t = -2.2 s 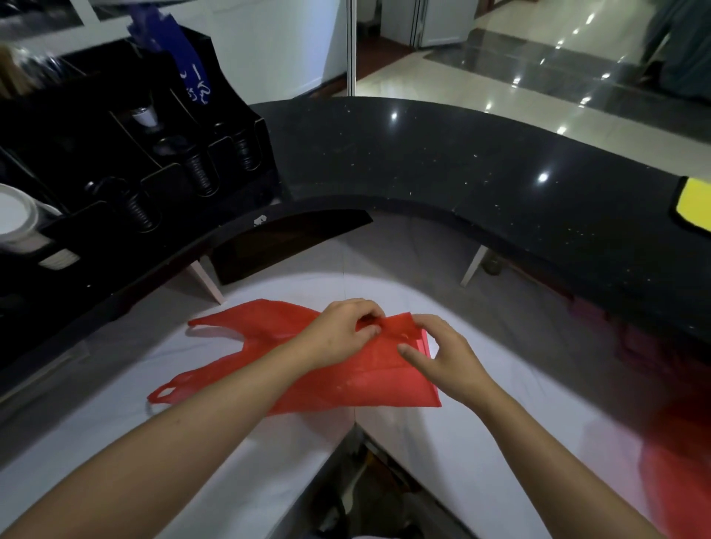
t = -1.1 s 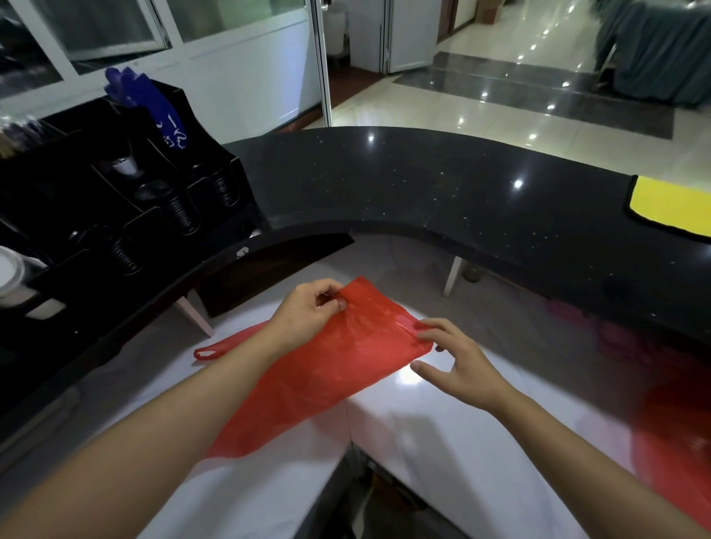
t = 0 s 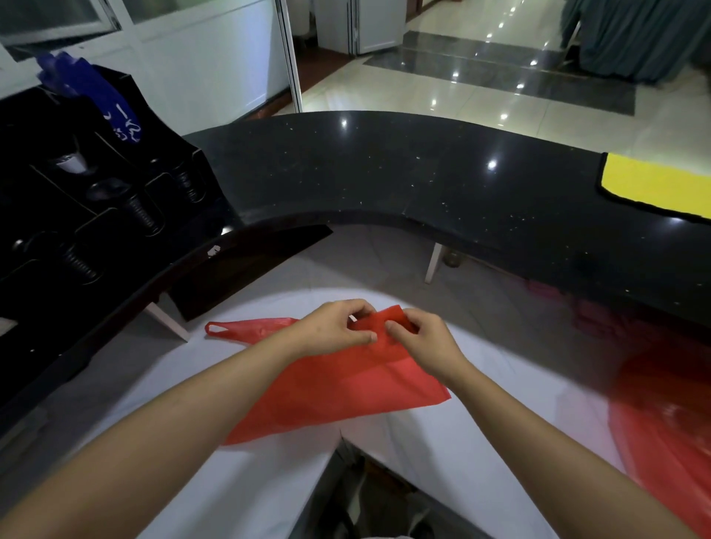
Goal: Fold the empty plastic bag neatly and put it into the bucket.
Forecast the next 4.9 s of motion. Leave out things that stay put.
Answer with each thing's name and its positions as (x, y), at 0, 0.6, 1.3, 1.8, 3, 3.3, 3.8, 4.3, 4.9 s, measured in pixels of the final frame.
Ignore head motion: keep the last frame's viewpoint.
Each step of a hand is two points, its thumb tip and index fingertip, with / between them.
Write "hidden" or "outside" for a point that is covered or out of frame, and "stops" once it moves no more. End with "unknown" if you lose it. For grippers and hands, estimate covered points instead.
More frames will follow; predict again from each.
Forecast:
red plastic bag: (328, 383) (347, 382) (358, 392) (359, 392) (356, 393) (349, 391) (353, 387) (353, 391) (368, 391)
left hand: (376, 336)/(379, 323) (327, 352)/(323, 350) (333, 341)/(331, 325) (316, 396)/(310, 369) (306, 371)/(296, 344) (288, 365)/(277, 340) (235, 360)/(223, 341) (239, 332)/(240, 341) (280, 343)/(272, 332)
right hand: (388, 323)/(387, 331) (437, 330)/(430, 336) (452, 366)/(453, 372) (451, 364)/(452, 369) (417, 381)/(424, 354) (421, 380)/(428, 353) (355, 391)/(351, 367) (337, 404)/(331, 377) (336, 404)/(331, 377)

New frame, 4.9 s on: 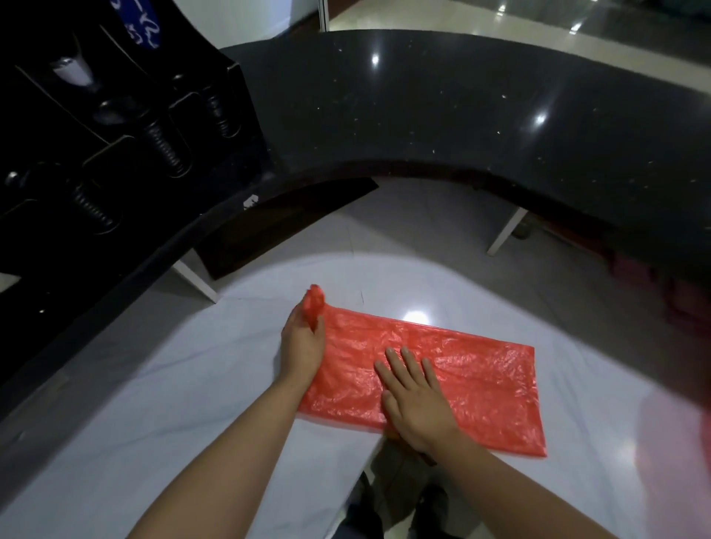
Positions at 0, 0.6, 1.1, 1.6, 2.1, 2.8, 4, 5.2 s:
red plastic bag: (422, 378) (431, 372) (428, 370) (395, 354) (440, 362) (430, 363) (438, 367) (432, 372)
left hand: (322, 315)/(312, 300) (362, 343)/(333, 305) (335, 316)/(332, 323) (342, 280)/(335, 283) (448, 314)/(444, 302) (487, 336)/(476, 339) (439, 365)/(438, 328) (415, 346)/(407, 313)
right hand: (386, 389)/(379, 357) (369, 365)/(366, 332) (373, 358)/(370, 328) (474, 377)/(480, 346) (479, 387)/(468, 359) (499, 387)/(486, 355) (471, 404)/(464, 380) (444, 345)/(452, 316)

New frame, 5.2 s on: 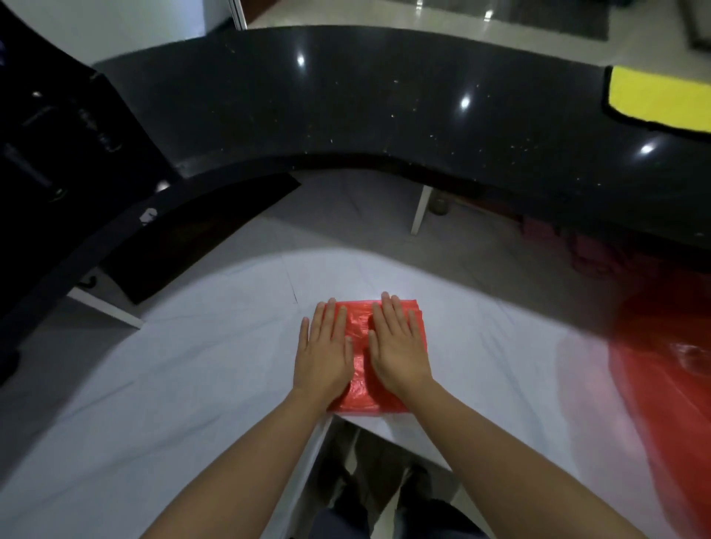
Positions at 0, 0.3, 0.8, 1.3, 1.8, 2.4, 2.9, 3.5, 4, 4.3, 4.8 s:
red plastic bag: (670, 383) (670, 383) (670, 383) (670, 383) (670, 383) (670, 383) (670, 383) (670, 383) (670, 383) outside outside
left hand: (348, 334)/(337, 303) (347, 339)/(339, 308) (348, 338)/(340, 309) (357, 374)/(346, 340) (367, 352)/(353, 315) (353, 348)/(344, 317) (361, 358)/(351, 324) (374, 369)/(375, 352) (658, 395)/(649, 389) outside outside
right hand: (372, 328)/(379, 299) (366, 338)/(372, 310) (403, 333)/(406, 309) (384, 376)/(392, 343) (366, 340)/(371, 312) (392, 342)/(397, 316) (398, 348)/(409, 317) (428, 379)/(426, 360) outside outside outside

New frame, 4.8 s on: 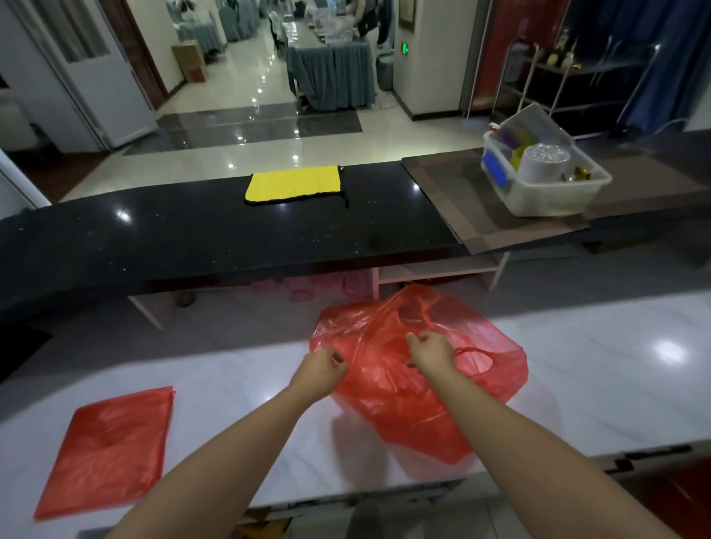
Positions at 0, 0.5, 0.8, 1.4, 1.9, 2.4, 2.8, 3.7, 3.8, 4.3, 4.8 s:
red plastic bag: (413, 369) (413, 373) (440, 386) (383, 356) (365, 355) (365, 372) (350, 376) (305, 396) (293, 391) (280, 381) (311, 409)
left hand: (339, 366)/(340, 374) (303, 338)/(307, 344) (353, 326)/(354, 340) (288, 310)/(294, 309) (298, 378)/(295, 385) (294, 438)/(301, 423) (242, 408)/(250, 418) (198, 422)/(199, 419) (176, 422)/(175, 415) (144, 448)/(149, 452) (176, 480)/(187, 484)
right hand: (410, 336)/(411, 340) (439, 335)/(438, 352) (491, 358)/(487, 366) (437, 333)/(427, 323) (286, 351)/(297, 373) (301, 403)/(302, 393) (306, 410)/(302, 398) (359, 361)/(368, 353) (369, 360)/(368, 361) (411, 380)/(406, 371) (438, 422)/(427, 408)

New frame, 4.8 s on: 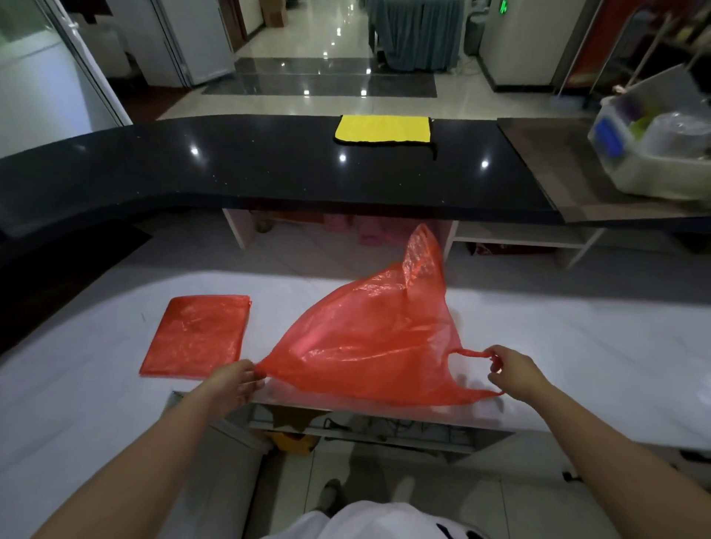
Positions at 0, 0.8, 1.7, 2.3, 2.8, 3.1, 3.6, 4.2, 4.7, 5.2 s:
red plastic bag: (372, 339) (394, 340) (377, 325) (379, 321) (385, 340) (389, 343) (390, 344) (378, 357) (385, 352) (382, 349)
left hand: (255, 367)/(263, 373) (280, 352)/(281, 358) (263, 372)/(266, 380) (263, 360)/(266, 368) (267, 382)/(263, 395) (280, 336)/(277, 343) (371, 251)/(373, 250) (430, 273)/(425, 276) (413, 268)/(417, 266) (412, 266)/(414, 266)
right hand: (495, 375)/(485, 361) (523, 346)/(533, 360) (508, 383)/(499, 367) (513, 386)/(512, 384) (540, 418)/(536, 420) (539, 349)/(534, 350) (485, 258)/(483, 275) (430, 282)/(429, 281) (474, 289)/(468, 306) (461, 300)/(454, 297)

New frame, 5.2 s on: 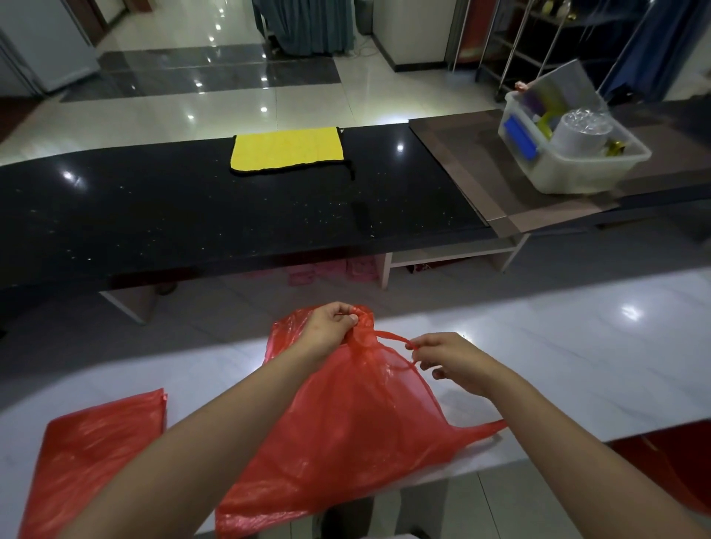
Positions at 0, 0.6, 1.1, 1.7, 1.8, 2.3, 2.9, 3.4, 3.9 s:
red plastic bag: (339, 417) (342, 417) (353, 418) (336, 417) (338, 414) (337, 413) (337, 413) (352, 415) (324, 413)
left hand: (353, 321)/(356, 318) (259, 300)/(269, 306) (278, 353)/(283, 339) (284, 362)/(285, 339) (278, 359)/(284, 342) (270, 348)/(266, 316) (230, 352)/(255, 335) (263, 341)/(266, 335) (195, 337)/(194, 331)
right hand: (414, 355)/(407, 353) (439, 320)/(423, 314) (436, 309)/(432, 307) (421, 306)/(415, 299) (413, 308)/(406, 304) (422, 317)/(414, 315) (437, 310)/(431, 309) (440, 305)/(430, 303) (470, 323)/(462, 316)

